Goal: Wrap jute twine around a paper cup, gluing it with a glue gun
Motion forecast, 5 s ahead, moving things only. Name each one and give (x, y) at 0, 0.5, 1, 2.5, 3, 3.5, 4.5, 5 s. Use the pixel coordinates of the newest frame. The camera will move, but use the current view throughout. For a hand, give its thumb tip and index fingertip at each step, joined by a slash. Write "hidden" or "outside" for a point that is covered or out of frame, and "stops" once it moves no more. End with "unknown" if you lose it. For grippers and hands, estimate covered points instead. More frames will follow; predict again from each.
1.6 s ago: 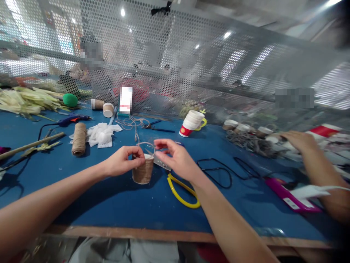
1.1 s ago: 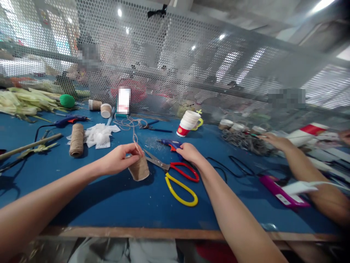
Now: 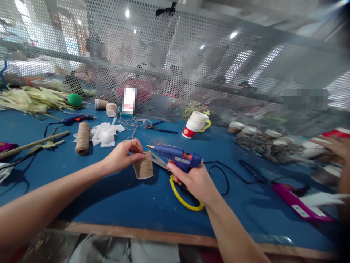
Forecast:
blue hot glue gun: (176, 155) (172, 161) (172, 163) (172, 164) (173, 163) (174, 162) (175, 162) (179, 159)
right hand: (168, 164)/(171, 170) (166, 169)/(168, 175) (167, 170)/(166, 172) (167, 171)/(170, 182) (169, 170)/(171, 181) (169, 170)/(169, 178) (170, 170)/(172, 180) (173, 166)/(175, 176)

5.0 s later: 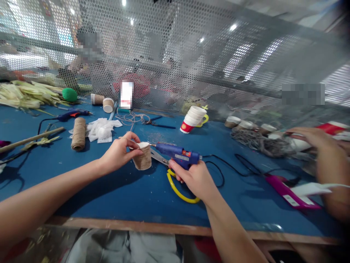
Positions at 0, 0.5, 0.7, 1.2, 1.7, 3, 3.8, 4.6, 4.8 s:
twine-wrapped paper cup: (142, 157) (142, 157) (143, 157) (142, 158) (142, 158) (146, 169) (147, 173) (144, 171) (143, 173)
blue hot glue gun: (177, 153) (176, 134) (175, 133) (175, 139) stops
strand of jute twine: (132, 127) (132, 127) (133, 127) (132, 127) (138, 131) (149, 141) (147, 142) (140, 140) (139, 140)
left hand: (141, 151)/(139, 154) (141, 150)/(138, 154) (141, 150)/(139, 155) (142, 150)/(139, 152) (143, 153)/(140, 143) (147, 159)/(143, 143) (147, 163)/(145, 148) (147, 164)/(144, 165) (146, 163)/(143, 166)
right hand: (171, 161)/(173, 170) (173, 138)/(175, 142) (172, 137)/(174, 143) (137, 145)/(142, 144) (146, 139)/(147, 142) (159, 151)/(161, 156) (160, 159)/(167, 161) (154, 164)/(157, 169) (152, 164)/(156, 170)

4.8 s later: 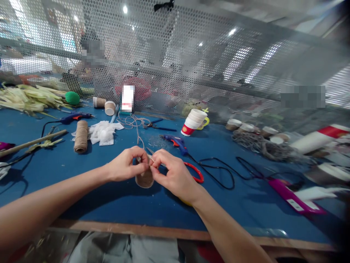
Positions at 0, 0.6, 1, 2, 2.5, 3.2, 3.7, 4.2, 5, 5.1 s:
twine-wrapped paper cup: (144, 175) (144, 175) (145, 170) (143, 173) (143, 174) (142, 169) (142, 166) (143, 161) (147, 172) (143, 176)
scissors with red and yellow handles: (190, 169) (190, 169) (190, 169) (190, 169) (190, 169) (173, 169) (179, 167) (180, 171) (172, 169) (172, 170)
strand of jute twine: (141, 142) (141, 142) (137, 141) (139, 140) (138, 141) (142, 145) (142, 141) (138, 134) (141, 140) (140, 141)
left hand: (147, 165)/(145, 168) (149, 163)/(144, 166) (136, 135)/(130, 151) (145, 162)/(144, 163) (145, 162)/(143, 165) (143, 157)/(141, 160) (142, 154)/(139, 156) (142, 148)/(137, 149) (146, 159)/(144, 155) (147, 160)/(145, 156)
right hand: (153, 166)/(158, 173) (153, 166)/(157, 171) (154, 162)/(159, 166) (151, 162)/(156, 166) (150, 164)/(153, 166) (179, 171)/(172, 159) (184, 177)/(182, 161) (174, 189)/(174, 165) (166, 182)/(169, 163) (166, 183)/(168, 164)

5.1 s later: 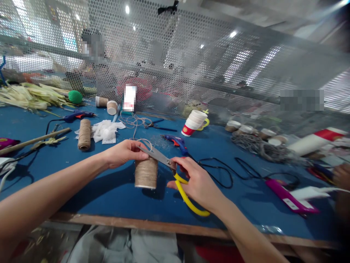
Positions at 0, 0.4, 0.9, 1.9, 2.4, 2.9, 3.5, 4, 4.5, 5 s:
twine-wrapped paper cup: (146, 173) (144, 173) (145, 175) (145, 175) (145, 174) (148, 167) (150, 156) (147, 154) stops
scissors with red and yellow handles: (174, 168) (174, 174) (175, 177) (176, 176) (183, 170) (199, 174) stops
strand of jute twine: (144, 140) (143, 142) (146, 144) (145, 144) (136, 127) stops
left hand: (150, 159)/(148, 155) (149, 162)/(147, 156) (148, 165)/(144, 165) (149, 173)/(151, 167) (150, 173)/(143, 168) (153, 175)/(144, 170) (157, 162)/(150, 141) (157, 160)/(153, 153) (157, 163)/(151, 153) (157, 159)/(154, 153)
right hand: (167, 181)/(170, 162) (168, 187)/(169, 169) (169, 191)/(171, 171) (171, 186)/(172, 170) (175, 176)/(177, 164) (167, 156)/(164, 158) (159, 150)/(160, 157) (159, 147)/(156, 155) (155, 150)/(155, 158) (157, 147)/(157, 154)

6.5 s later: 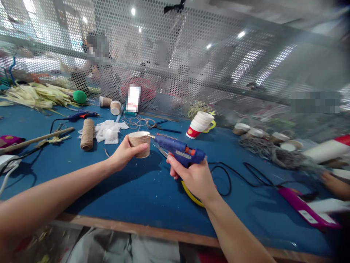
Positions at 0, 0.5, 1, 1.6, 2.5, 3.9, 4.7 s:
right hand: (167, 156)/(168, 162) (168, 156)/(170, 166) (169, 156)/(171, 169) (169, 156)/(172, 167) (171, 155)/(174, 169) (172, 155)/(174, 169) (170, 155)/(174, 172)

